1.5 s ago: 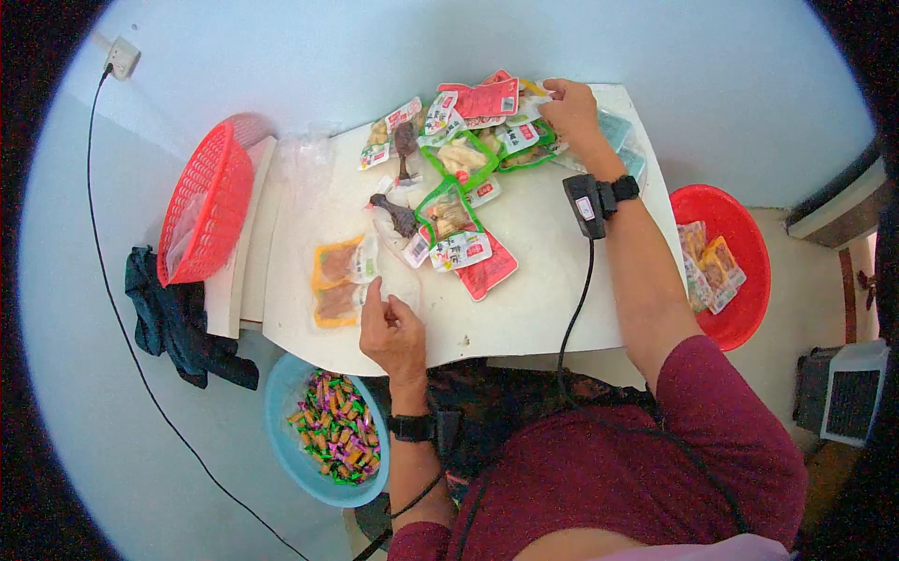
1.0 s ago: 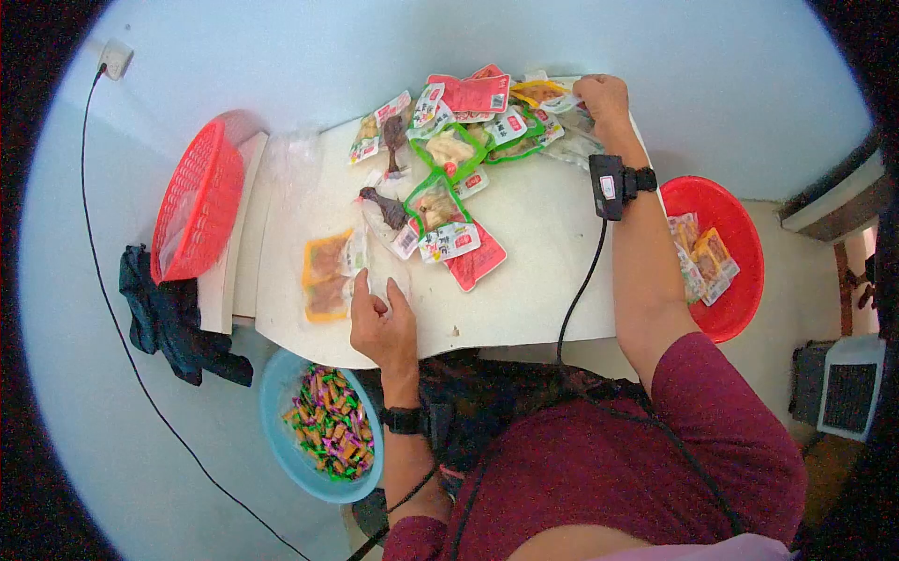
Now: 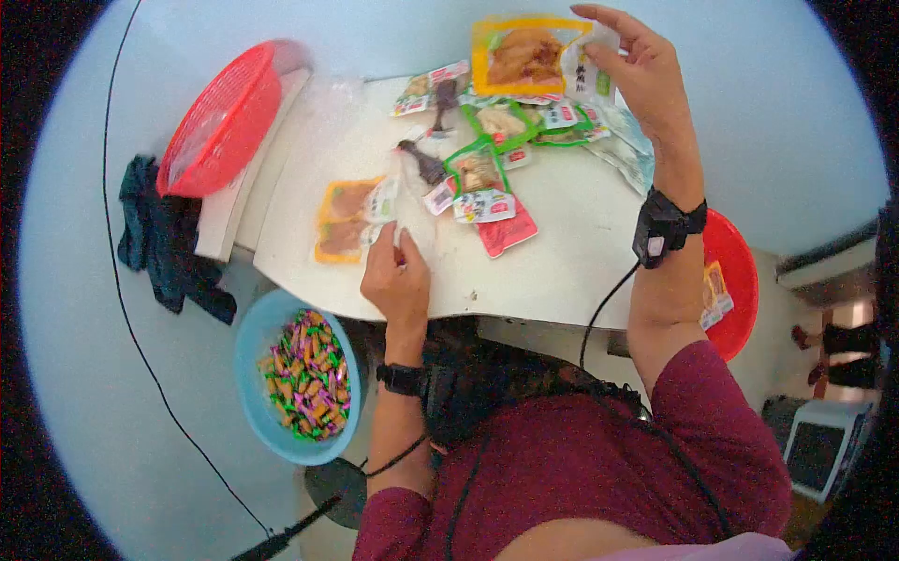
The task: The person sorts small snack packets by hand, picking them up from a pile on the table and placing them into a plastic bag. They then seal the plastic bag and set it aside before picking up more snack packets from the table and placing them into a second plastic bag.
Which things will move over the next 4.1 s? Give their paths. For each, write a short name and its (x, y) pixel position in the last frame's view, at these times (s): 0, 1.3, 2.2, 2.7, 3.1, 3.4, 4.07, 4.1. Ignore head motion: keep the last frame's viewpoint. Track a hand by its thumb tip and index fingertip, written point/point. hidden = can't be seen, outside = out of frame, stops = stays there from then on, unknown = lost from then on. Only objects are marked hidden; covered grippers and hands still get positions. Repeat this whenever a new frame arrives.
yellow snack packet: (537, 58) (385, 225) (344, 246) stops
clear plastic bag of yellow packets: (361, 220) (332, 241) (327, 247) (350, 237) (355, 234) (358, 232) (365, 225) (365, 225)
bunch of red snack packets: (533, 77) (533, 77) (533, 77) (533, 77) (533, 77) (523, 76) (478, 127) (476, 129)
left hand: (401, 236)/(393, 226) (382, 238)/(371, 225) (384, 243)/(376, 229) (385, 242)/(382, 233) (388, 240)/(385, 231) stops
right hand: (587, 50)/(575, 9) (413, 215)/(403, 197) (370, 233)/(369, 221) (411, 229)/(403, 214) (539, 81)/(558, 63) (524, 94)/(552, 67) (505, 171)/(481, 151) (505, 176)/(481, 158)

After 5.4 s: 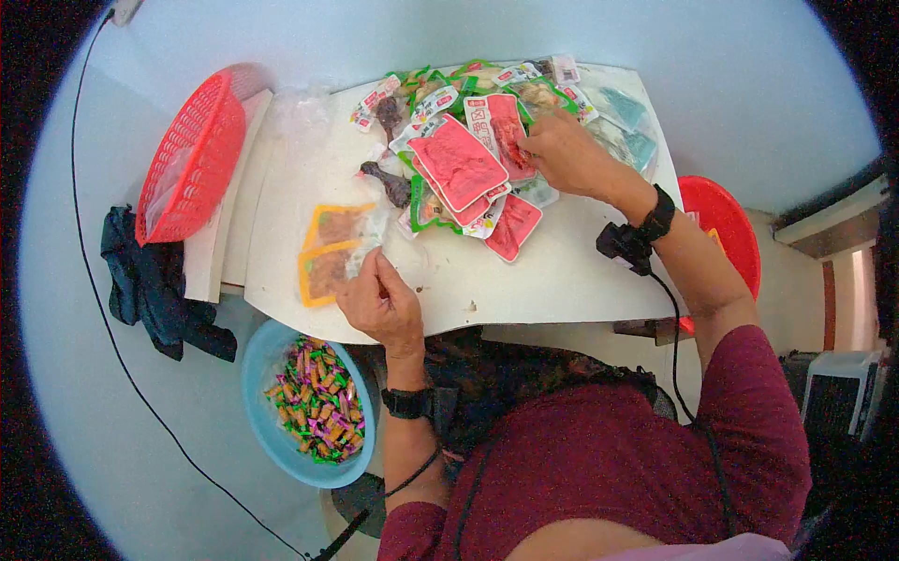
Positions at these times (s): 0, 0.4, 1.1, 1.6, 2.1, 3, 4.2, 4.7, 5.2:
yellow snack packet: (329, 272) (329, 272) (329, 272) (329, 272) (329, 272) (329, 272) (322, 271) (276, 264) (259, 232)
clear plastic bag of yellow packets: (350, 250) (350, 250) (349, 249) (350, 250) (347, 252) (343, 254) (341, 246) (298, 244) (279, 217)
bunch of red snack packets: (458, 165) (458, 165) (458, 165) (458, 165) (458, 165) (495, 126) (502, 122) stops
red packet with white label: (500, 135) (505, 135) (530, 201) (531, 229) stops
green packet of pale chicken feet: hidden hidden (506, 104) (509, 114) (529, 113) (547, 103) stops
left hand: (380, 260)/(375, 250) (378, 257)/(375, 248) (380, 257)/(376, 248) (381, 260)/(374, 250) (381, 259)/(376, 250) (382, 259)/(376, 251) (398, 273)/(376, 250) (317, 280)/(317, 259) (285, 248)/(288, 225)
right hand: (539, 155)/(532, 149) (494, 83)/(488, 65) (517, 157)/(513, 136) (523, 179)/(525, 159) (534, 165)/(539, 144) (496, 157)/(477, 123) (517, 160)/(514, 141) stops

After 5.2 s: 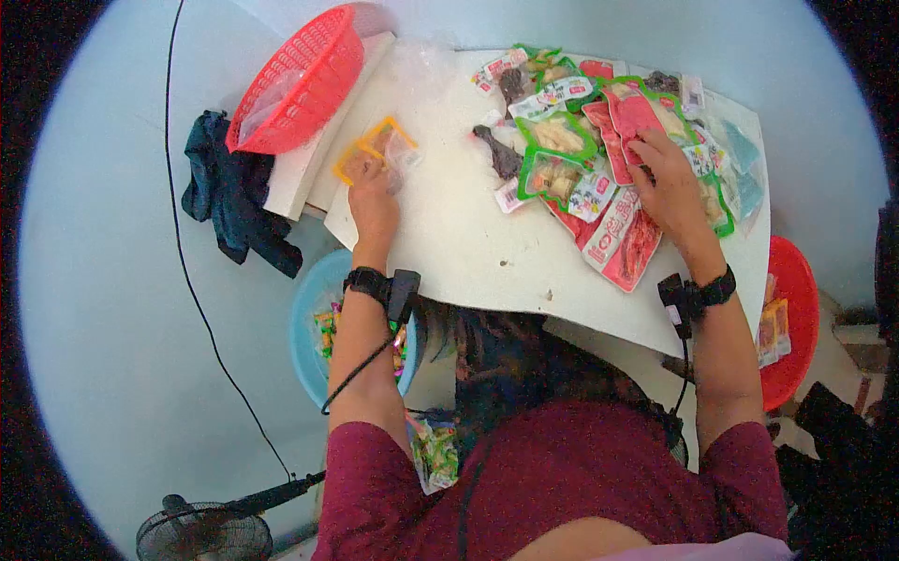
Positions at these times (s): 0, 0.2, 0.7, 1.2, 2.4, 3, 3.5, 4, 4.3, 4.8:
clear zip bag with red seal line: hidden hidden (422, 81) (411, 81) (586, 163) (548, 215) (530, 214) (541, 221) (560, 238) (559, 243)
left hand: (380, 186)/(389, 165) (397, 156)/(389, 127) (429, 105)/(391, 93) (404, 100)/(394, 99) (568, 207)/(559, 194) (457, 226)/(502, 238) (463, 239)/(489, 242) (474, 265)/(493, 271) (484, 277)/(502, 286) (485, 270)/(487, 253)
right hand: (636, 165)/(635, 145) (635, 164)/(635, 144) (636, 165)/(635, 143) (636, 165)/(637, 148) (624, 184)/(592, 148) (626, 201)/(598, 171) (604, 190)/(589, 179) (622, 154)/(607, 163) (634, 147)/(619, 146) (626, 153)/(607, 148)

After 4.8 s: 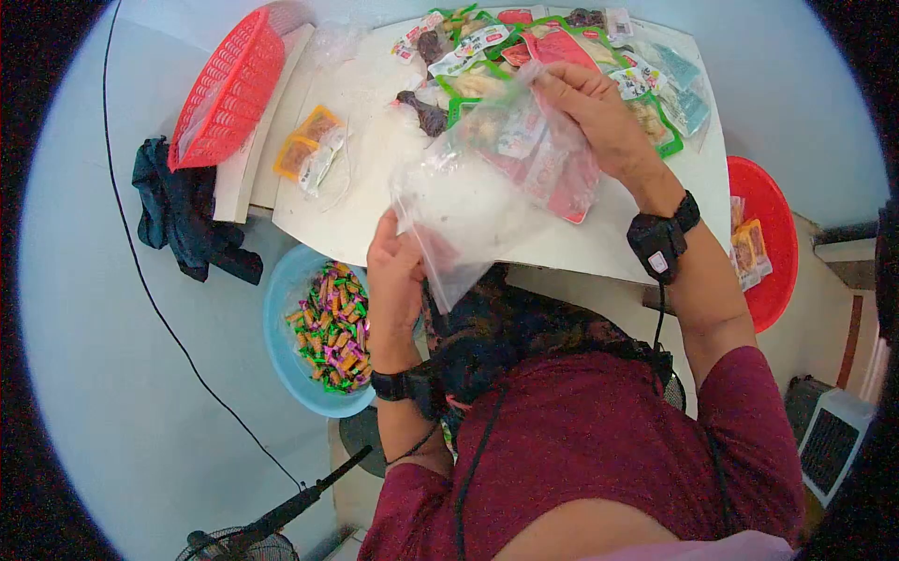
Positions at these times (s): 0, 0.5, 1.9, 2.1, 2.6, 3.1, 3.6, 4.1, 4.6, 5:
clear zip bag with red seal line: (489, 182) (424, 162) (475, 205) (474, 211) (491, 224) (498, 216) (501, 216) (473, 196) (464, 184) (442, 174)
left hand: (419, 224)/(420, 209) (361, 215)/(368, 205) (389, 225)/(383, 216) (392, 226)/(382, 212) (408, 240)/(395, 197) (427, 229)/(420, 198) (432, 222)/(429, 209) (388, 222)/(371, 205) (408, 230)/(413, 229) (368, 230)/(375, 227)
right hand: (539, 78)/(520, 78) (516, 137)/(500, 106) (515, 117)/(516, 131) (513, 126)/(517, 140) (521, 125)/(521, 136) (527, 114)/(521, 126) (524, 118)/(520, 128) (529, 102)/(520, 108) (538, 85)/(523, 88) (522, 116)/(504, 84)

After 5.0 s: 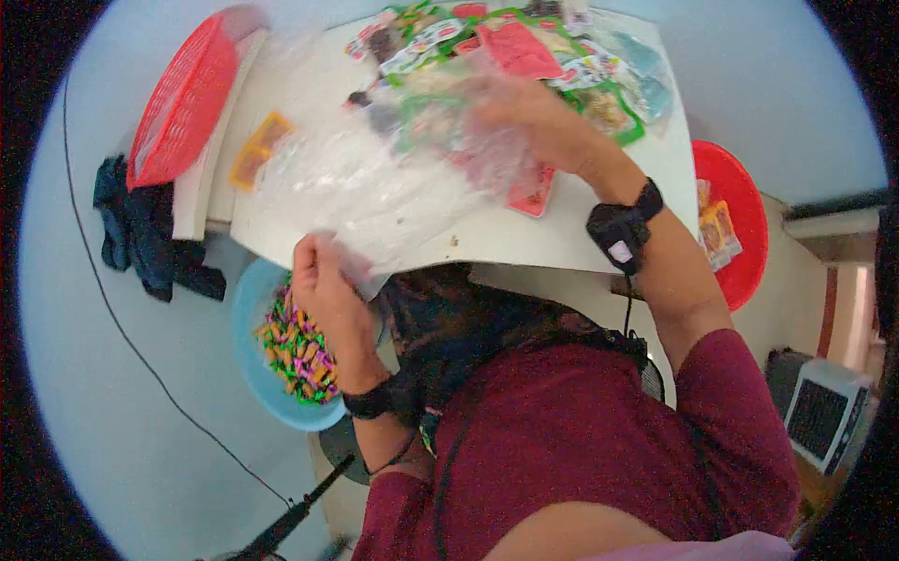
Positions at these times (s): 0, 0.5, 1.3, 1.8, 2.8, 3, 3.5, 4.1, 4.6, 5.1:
clear zip bag with red seal line: (393, 175) (326, 191) (332, 209) (337, 208) (338, 208) (335, 210) (324, 226) (313, 233) (316, 239) (320, 235)
green-edged snack packet: (604, 107) (604, 107) (603, 115) (621, 102) (634, 181) (645, 202) (509, 222) (459, 202) (401, 218) (351, 233)
left hand: (322, 239)/(329, 235) (237, 283)/(249, 278) (357, 249)/(351, 244) (390, 233)/(384, 228) (387, 238)/(382, 232) (386, 235)/(378, 231) (389, 228)/(380, 222) (377, 229)/(371, 223) (397, 230)/(393, 224) (391, 233)/(387, 224)
right hand: (474, 110)/(455, 78) (469, 136)/(455, 108) (589, 147)/(604, 101) (619, 129)/(625, 102) (616, 159)/(609, 125) (649, 160)/(653, 149) (556, 218)/(540, 183) (502, 210)/(484, 175) (442, 239)/(420, 193) (391, 242)/(376, 231)

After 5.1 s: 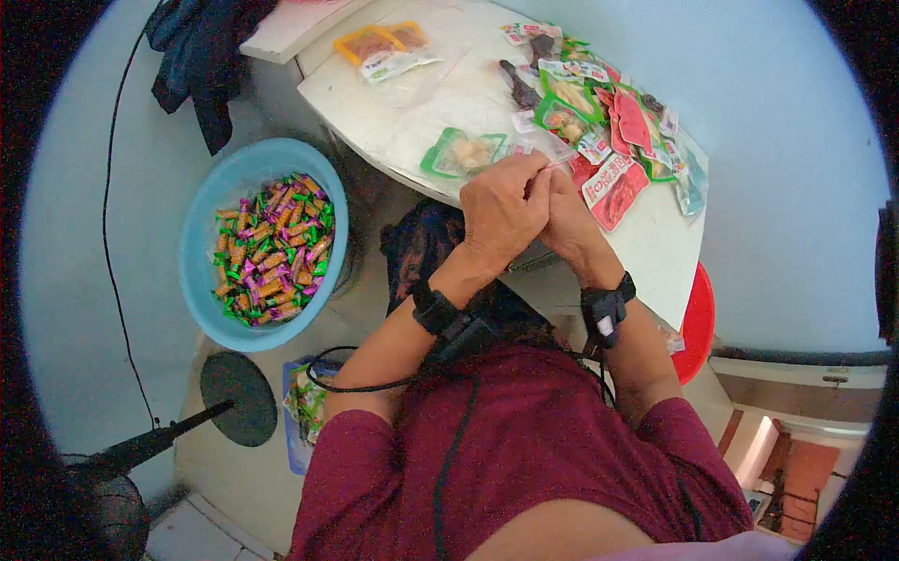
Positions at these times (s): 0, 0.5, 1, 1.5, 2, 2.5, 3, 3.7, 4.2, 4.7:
clear zip bag with red seal line: (471, 133) (475, 133) (484, 132) (489, 135) (493, 135) (489, 136) (482, 138) (477, 130) stops
green-edged snack packet: (471, 154) (441, 157) stops
green-edged snack packet: (569, 128) (569, 128) (570, 127) (568, 120) (615, 185) (555, 178) (491, 133) (482, 122) stops
right hand: (518, 181)/(508, 166) (508, 189)/(498, 183) (616, 162)/(613, 142) (597, 144)/(599, 133) (665, 165)/(651, 175) (605, 168)/(584, 167) (542, 165)/(536, 146) (521, 143)/(519, 139) (525, 145)/(517, 146) (502, 207)/(498, 181)

